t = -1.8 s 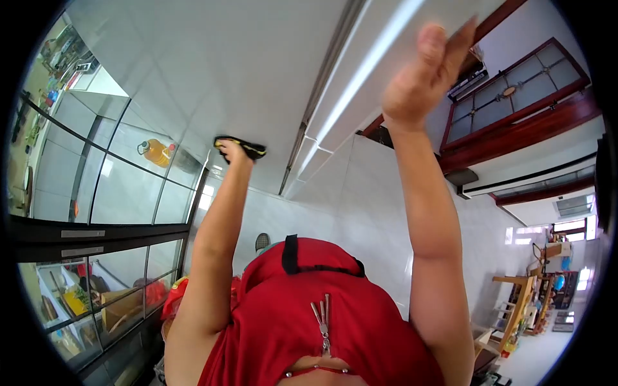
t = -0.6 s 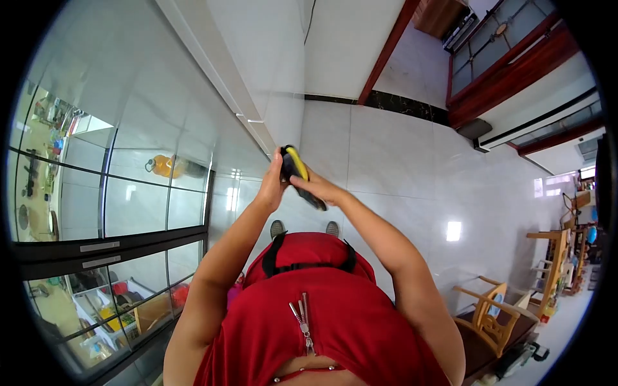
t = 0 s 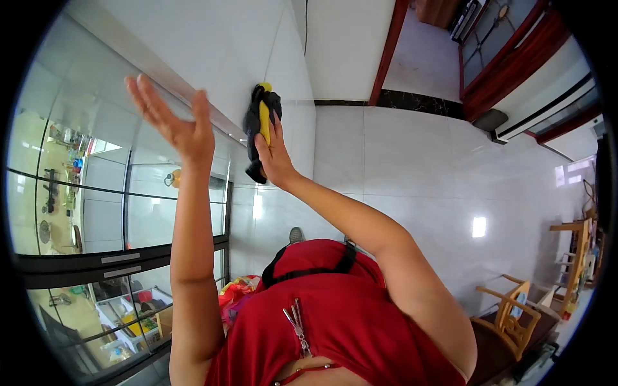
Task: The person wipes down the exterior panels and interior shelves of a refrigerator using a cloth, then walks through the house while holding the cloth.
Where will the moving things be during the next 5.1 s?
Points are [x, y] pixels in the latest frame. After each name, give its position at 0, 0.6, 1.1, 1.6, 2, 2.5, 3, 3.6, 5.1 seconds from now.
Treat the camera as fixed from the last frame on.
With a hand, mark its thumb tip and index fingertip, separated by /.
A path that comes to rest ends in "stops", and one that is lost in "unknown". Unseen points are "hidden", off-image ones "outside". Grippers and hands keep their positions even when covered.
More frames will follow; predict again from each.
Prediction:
yellow and gray cleaning cloth: [262, 124] [291, 154] [281, 64] [278, 108] [293, 93] [295, 37] [305, 97] [303, 82] [313, 212]
left hand: [197, 88]/[144, 75] [209, 88]/[147, 83] [214, 87]/[151, 78] [212, 87]/[148, 81] [211, 108]/[152, 107] [189, 154]/[151, 161] [180, 177]/[156, 183] [176, 182]/[155, 186] [314, 216]/[290, 208]
right hand: [257, 136]/[264, 113] [286, 150]/[290, 146] [272, 69]/[281, 56] [269, 125]/[276, 109] [287, 84]/[294, 82] [288, 35]/[294, 33] [302, 90]/[304, 93] [300, 73]/[302, 76] [305, 199]/[301, 205]

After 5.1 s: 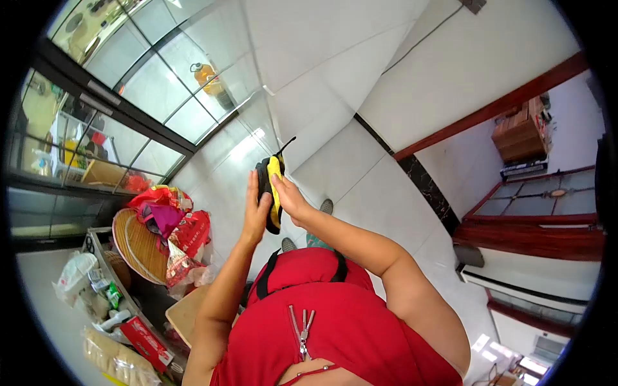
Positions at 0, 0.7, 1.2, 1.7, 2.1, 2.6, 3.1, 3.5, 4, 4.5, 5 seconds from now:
yellow and gray cleaning cloth: [270, 191] [244, 207] [236, 207] [253, 231] [266, 223] [285, 203] [239, 173] outside outside outside outside
left hand: [267, 195]/[255, 172] [214, 210]/[217, 201] [210, 212]/[217, 200] [249, 229]/[234, 204] [248, 221]/[238, 204] [258, 205]/[271, 192] [228, 183]/[225, 168] [184, 7]/outside unknown
right hand: [273, 176]/[266, 177] [264, 191]/[260, 187] [263, 206]/[265, 187] [252, 224]/[248, 223] [268, 217]/[267, 215] [290, 192]/[276, 189] [296, 151]/[295, 137] outside unknown

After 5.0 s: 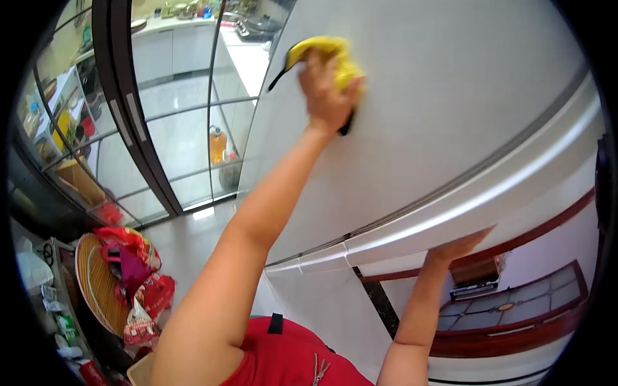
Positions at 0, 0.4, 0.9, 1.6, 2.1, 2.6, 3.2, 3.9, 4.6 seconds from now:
yellow and gray cleaning cloth: [328, 72] [284, 214] [269, 103] [284, 241] [279, 221] [317, 276] [297, 276] [288, 298] [325, 317]
left hand: [359, 78]/[334, 55] [288, 207]/[279, 203] [277, 98]/[270, 89] [288, 237]/[280, 235] [287, 220]/[277, 211] [322, 273]/[313, 262] [297, 271]/[293, 264] [280, 286]/[282, 284] [320, 306]/[322, 305]
right hand: [456, 210]/[490, 215] [467, 221]/[486, 221] [474, 223]/[494, 223] [467, 216]/[483, 217] [471, 219]/[486, 224] [454, 197]/[468, 198] [460, 193]/[462, 194] [452, 194]/[475, 191] [335, 309]/[331, 304]

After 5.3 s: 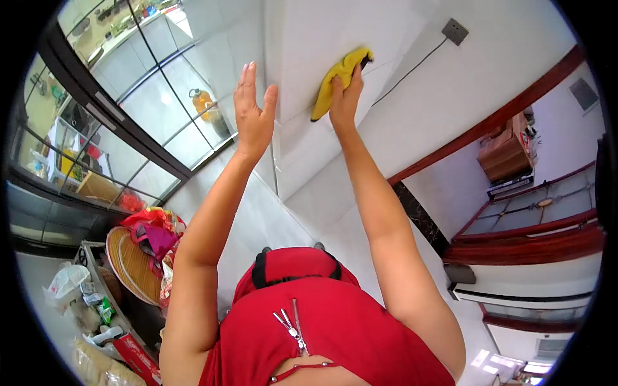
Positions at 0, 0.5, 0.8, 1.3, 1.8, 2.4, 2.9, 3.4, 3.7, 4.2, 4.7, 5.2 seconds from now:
yellow and gray cleaning cloth: [340, 81] [344, 93] [380, 75] [383, 29] [370, 40] [409, 54] [307, 140] [364, 109] [310, 154] [323, 112] [313, 147] [304, 151]
left hand: [270, 89]/[252, 67] [282, 85]/[256, 69] [280, 87]/[254, 73] [278, 87]/[248, 77] [273, 90]/[240, 82] [263, 91]/[235, 87] [251, 101]/[229, 95] [250, 97]/[239, 101] [241, 104]/[226, 103] [284, 86]/[256, 66] [242, 188]/[230, 174] [227, 220]/[218, 208]
right hand: [333, 79]/[353, 65] [335, 99]/[353, 84] [376, 68]/[388, 65] [376, 37]/[383, 27] [365, 40]/[370, 32] [407, 48]/[416, 47] [297, 147]/[314, 130] [363, 109]/[371, 103] [316, 147]/[317, 149] [315, 118]/[334, 103] [317, 151]/[322, 122] [312, 157]/[307, 139]

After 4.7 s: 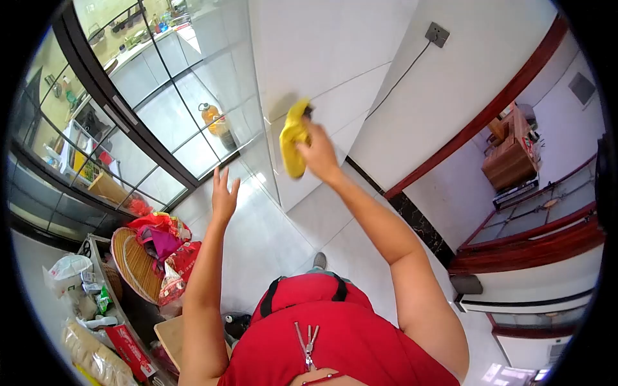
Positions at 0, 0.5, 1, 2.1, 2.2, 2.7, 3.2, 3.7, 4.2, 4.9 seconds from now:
yellow and gray cleaning cloth: [295, 137] [293, 148] [311, 166] [456, 174] [464, 175] [490, 185] [482, 159] [430, 140] [442, 140] [289, 64]
white upper refrigerator door: [328, 39] [328, 39] [328, 39] [474, 72] [473, 72] [469, 82] [469, 75] [473, 68] [472, 70] [462, 63]
left hand: [237, 180]/[227, 168] [222, 208]/[215, 198] [266, 104]/[245, 86] [313, 145]/[306, 132] [293, 134]/[285, 119] [279, 129]/[272, 112] stops
right hand: [298, 140]/[302, 116] [299, 152]/[295, 137] [316, 168]/[322, 147] [468, 159]/[474, 149] [478, 162]/[483, 153] [474, 181]/[492, 181] [463, 166]/[484, 157] [433, 142]/[442, 131] [441, 143]/[450, 132] [281, 70]/[278, 61]

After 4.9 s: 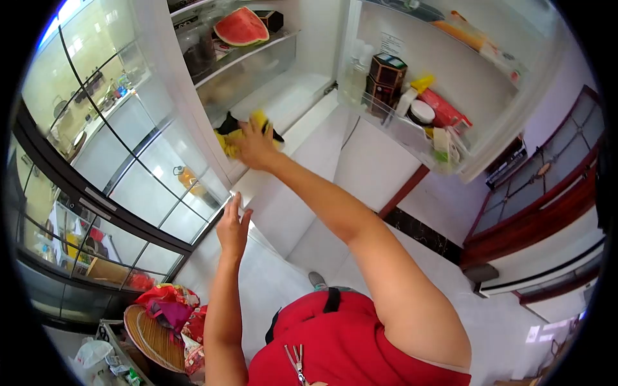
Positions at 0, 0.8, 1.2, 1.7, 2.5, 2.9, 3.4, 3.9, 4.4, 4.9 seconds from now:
yellow and gray cleaning cloth: [245, 135] [294, 82] [253, 109] [242, 124] [248, 122] [291, 86] [244, 123] [295, 83] [290, 88] [261, 112]
right hand: [238, 145]/[232, 135] [279, 82]/[282, 80] [237, 115]/[238, 110] [227, 137]/[225, 138] [230, 134]/[224, 126] [273, 93]/[272, 90] [229, 136]/[228, 134] [275, 85]/[277, 85] [274, 94]/[276, 93] [246, 119]/[246, 117]

